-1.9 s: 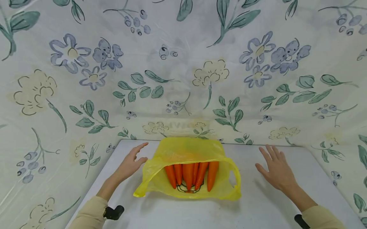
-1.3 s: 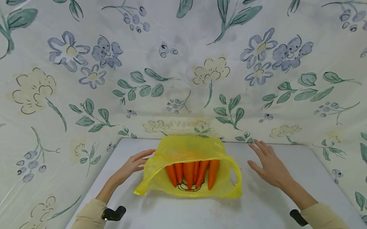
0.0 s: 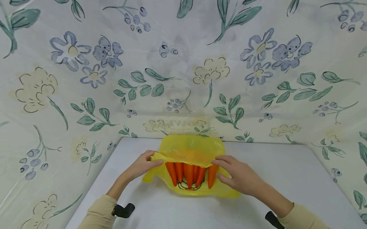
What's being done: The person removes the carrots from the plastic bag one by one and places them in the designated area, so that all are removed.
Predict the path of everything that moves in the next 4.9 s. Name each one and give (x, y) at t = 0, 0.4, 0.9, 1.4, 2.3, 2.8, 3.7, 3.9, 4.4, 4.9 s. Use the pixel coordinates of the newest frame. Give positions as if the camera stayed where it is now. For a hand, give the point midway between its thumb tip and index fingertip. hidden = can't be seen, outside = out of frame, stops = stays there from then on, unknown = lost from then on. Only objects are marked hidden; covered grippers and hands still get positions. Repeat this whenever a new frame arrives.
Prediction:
right hand: (205, 169) (196, 179) (194, 183) (196, 174) (201, 173) (200, 174) (201, 175) (201, 176) (201, 174) (201, 172)

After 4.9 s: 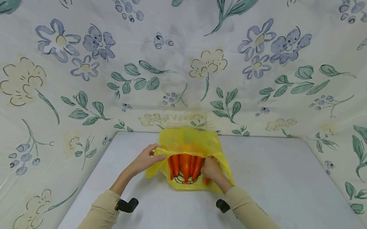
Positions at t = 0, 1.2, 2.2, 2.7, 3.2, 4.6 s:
orange carrot with green top: (208, 173) (202, 173) (198, 181) (202, 181) (204, 184) (213, 164)
left hand: (157, 152) (156, 153) (151, 157) (153, 158) stops
right hand: (197, 165) (191, 164) (187, 174) (188, 176) (190, 179) (202, 158)

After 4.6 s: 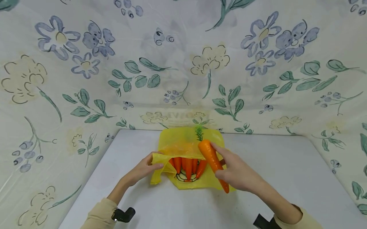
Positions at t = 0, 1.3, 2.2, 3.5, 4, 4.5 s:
orange carrot with green top: (214, 163) (243, 146) (241, 156) (237, 157) (235, 158) (232, 158)
right hand: (203, 157) (232, 140) (232, 153) (227, 157) stops

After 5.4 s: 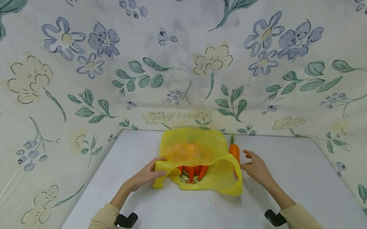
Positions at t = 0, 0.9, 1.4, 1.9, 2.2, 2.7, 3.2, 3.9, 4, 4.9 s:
right hand: (232, 158) (230, 154) (230, 151) (228, 146) (225, 143) (220, 142) (210, 149) (194, 170) stops

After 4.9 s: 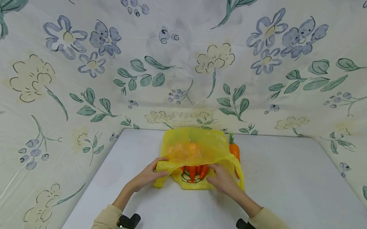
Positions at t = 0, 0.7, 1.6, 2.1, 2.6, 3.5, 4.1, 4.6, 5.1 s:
right hand: (197, 171) (197, 162) (196, 165) (196, 165) (195, 168) (196, 167) (195, 167) (194, 166) (191, 166)

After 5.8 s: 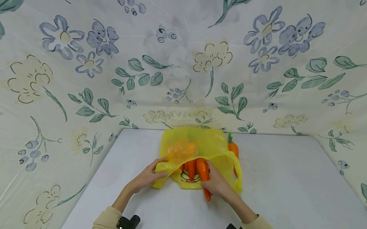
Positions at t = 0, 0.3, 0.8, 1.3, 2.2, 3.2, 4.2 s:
orange carrot with green top: (204, 177) (204, 179) (204, 183) (205, 185) (202, 195) (208, 187) (224, 160)
right hand: (192, 171) (194, 172) (193, 177) (194, 179) (190, 190) (198, 182) (216, 155)

